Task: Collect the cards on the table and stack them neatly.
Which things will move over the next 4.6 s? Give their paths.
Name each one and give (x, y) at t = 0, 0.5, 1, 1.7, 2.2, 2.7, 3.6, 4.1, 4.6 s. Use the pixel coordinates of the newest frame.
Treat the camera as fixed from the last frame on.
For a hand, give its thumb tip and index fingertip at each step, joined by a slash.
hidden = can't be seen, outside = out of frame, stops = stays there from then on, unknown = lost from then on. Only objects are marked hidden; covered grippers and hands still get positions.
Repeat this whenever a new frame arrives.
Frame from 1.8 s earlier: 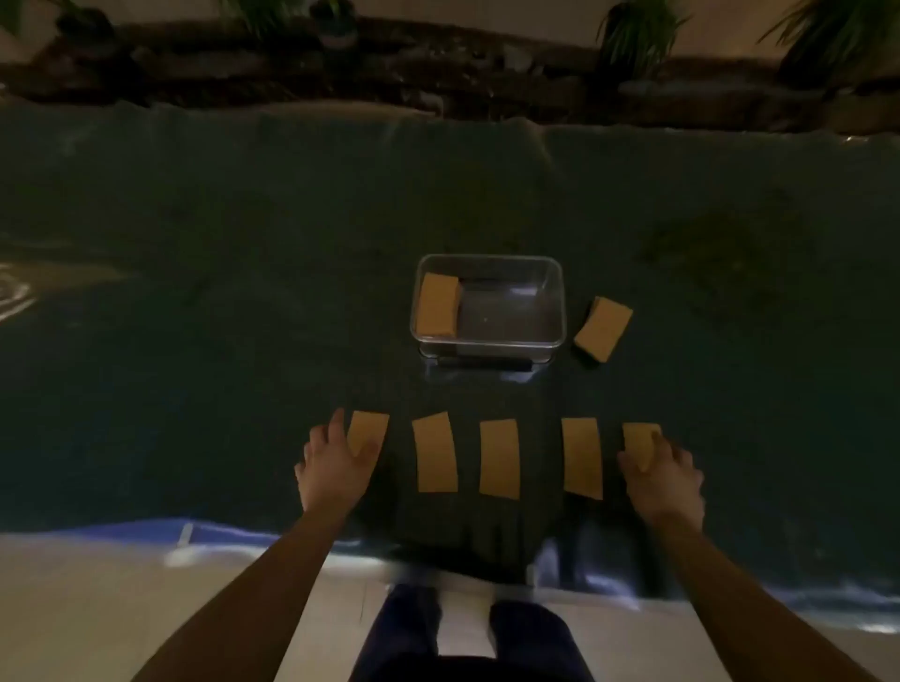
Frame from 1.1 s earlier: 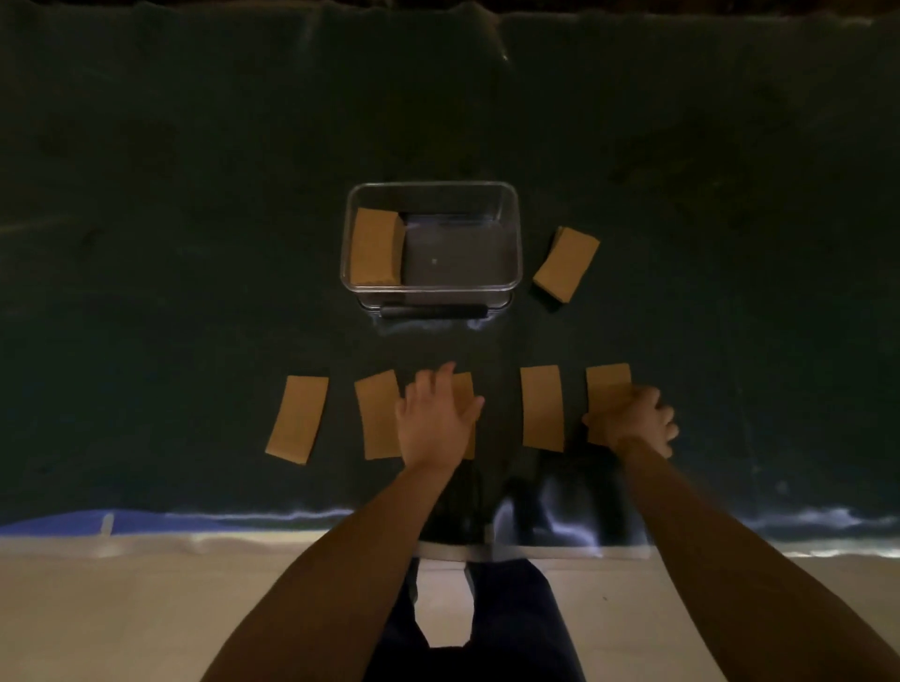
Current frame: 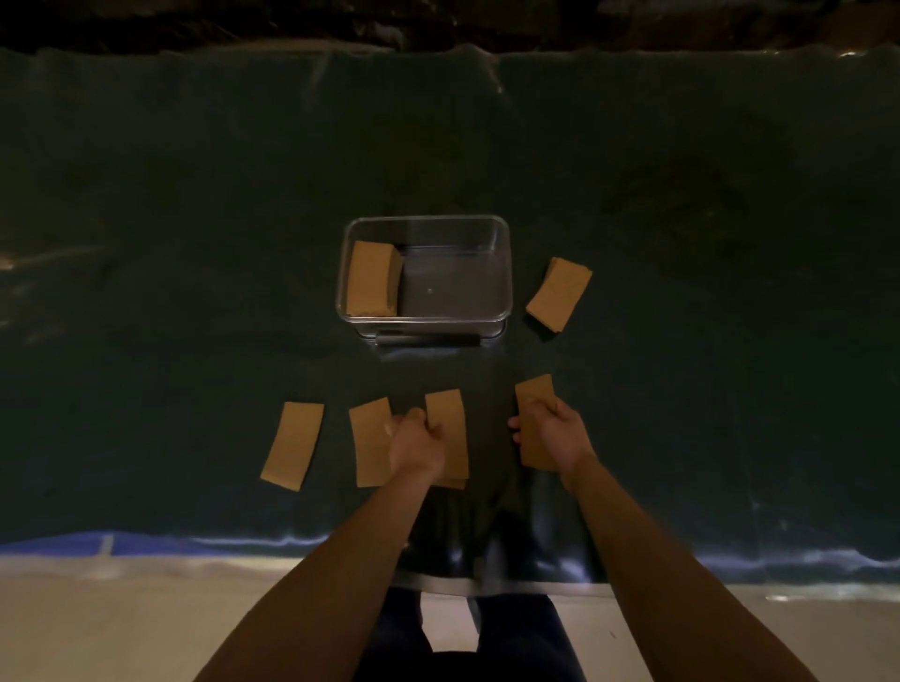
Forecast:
brown card: (537, 422) (534, 437) (492, 441) (419, 437) (375, 454) (378, 443) (346, 443) (347, 471) (502, 388)
brown card: (447, 436) (448, 441) (384, 447) hidden hidden hidden hidden hidden hidden
brown card: (450, 450) (452, 445) (387, 448) hidden hidden hidden hidden hidden hidden
brown card: (292, 446) (292, 446) (292, 446) (292, 446) (292, 446) (291, 449) (367, 438) hidden hidden
left hand: (436, 424)/(432, 430) (434, 436)/(420, 417) (368, 444)/(355, 430) (427, 424)/(413, 401) (393, 507)/(411, 386) (301, 439)/(276, 415) (349, 415)/(342, 438) (375, 520)/(399, 387) (501, 439)/(541, 330)
right hand: (529, 399)/(523, 403) (524, 412)/(520, 417) (483, 413)/(480, 415) (414, 406)/(402, 407) (356, 431)/(351, 426) (387, 398)/(389, 396) (339, 409)/(360, 395) (355, 403)/(350, 394) (482, 351)/(478, 337)

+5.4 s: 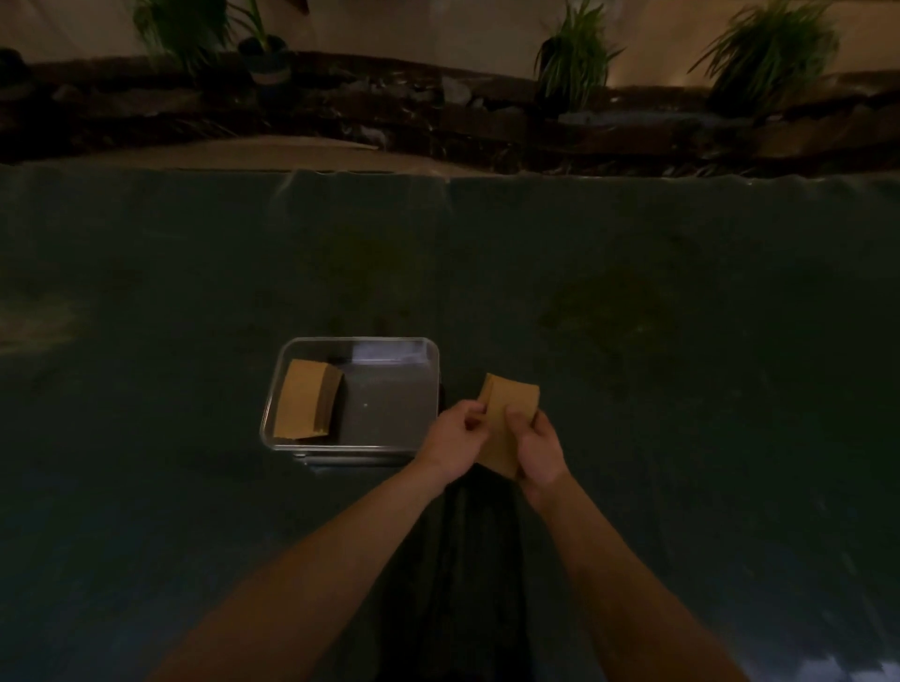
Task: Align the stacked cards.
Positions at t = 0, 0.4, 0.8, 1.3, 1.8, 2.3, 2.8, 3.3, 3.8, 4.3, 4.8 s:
stack of brown cards: (494, 406) (497, 401) (499, 397) (503, 406) (498, 454) (384, 531) (268, 586) (292, 578) (294, 575) (291, 578) (288, 580)
left hand: (490, 421)/(489, 405) (479, 405)/(477, 399) (484, 396)/(475, 394) (489, 401)/(484, 410) (480, 464)/(493, 466) (349, 552)/(365, 527) (264, 587)/(265, 565) (267, 567)/(265, 556) (195, 562)/(216, 532) (229, 569)/(238, 531) (280, 624)/(273, 559)
right hand: (513, 408)/(511, 407) (504, 403)/(514, 401) (502, 402)/(520, 396) (497, 408)/(506, 416) (485, 455)/(506, 453) (351, 552)/(384, 528) (267, 600)/(277, 555) (288, 603)/(313, 548) (293, 605)/(318, 556) stops

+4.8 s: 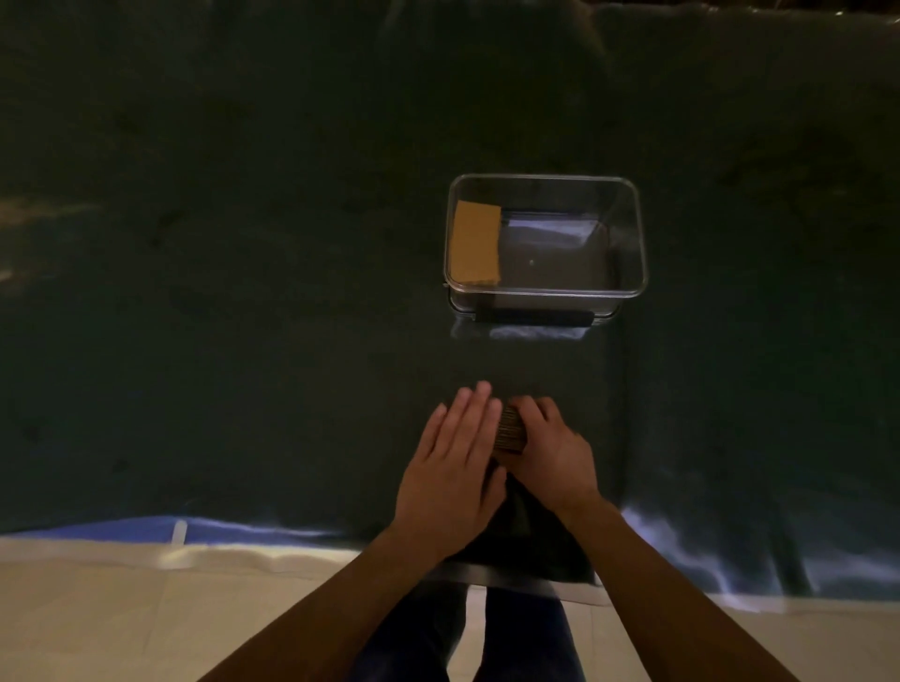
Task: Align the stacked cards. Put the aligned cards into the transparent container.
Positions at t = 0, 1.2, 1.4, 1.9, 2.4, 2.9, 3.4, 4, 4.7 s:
stack of brown cards: (489, 426) (495, 425) (492, 425) (493, 425) (492, 424) (496, 424) (489, 425) (488, 429) (490, 408)
left hand: (503, 462)/(489, 399) (508, 479)/(511, 402) (520, 494)/(538, 419) (525, 488)/(546, 416) (428, 411)/(384, 360) (469, 447)/(439, 384) (451, 446)/(455, 403) (450, 449)/(450, 411) (458, 417)/(450, 387)
right hand: (493, 444)/(509, 410) (513, 450)/(524, 416) (521, 448)/(525, 413) (526, 442)/(527, 416) (507, 452)/(521, 412) (506, 449)/(524, 410) (500, 453)/(517, 409) (505, 458)/(518, 414) (496, 450)/(515, 425)

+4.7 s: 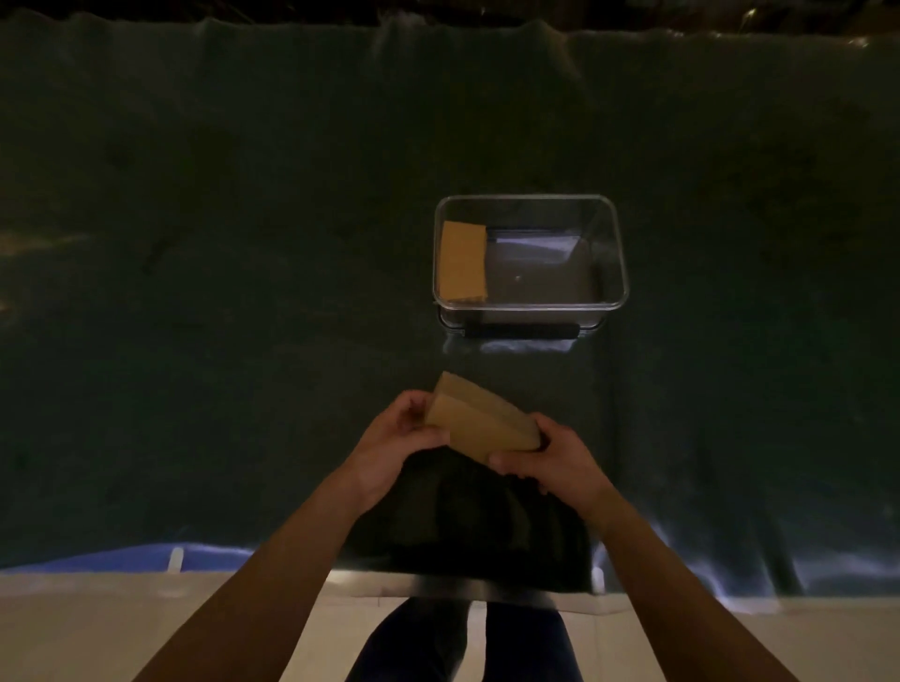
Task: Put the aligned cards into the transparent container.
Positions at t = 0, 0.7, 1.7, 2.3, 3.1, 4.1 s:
stack of brown cards: (482, 420) (515, 360) (611, 238) (581, 239) (580, 269) (582, 271)
left hand: (451, 430)/(443, 402) (513, 347)/(494, 341) (618, 228)/(592, 226) (580, 220)/(568, 223) (571, 258)/(573, 259) (577, 260)/(571, 267)
right hand: (490, 461)/(507, 437) (541, 364)/(532, 374) (621, 218)/(606, 221) (645, 210)/(635, 215) (621, 236)/(605, 234) (620, 233)/(604, 233)

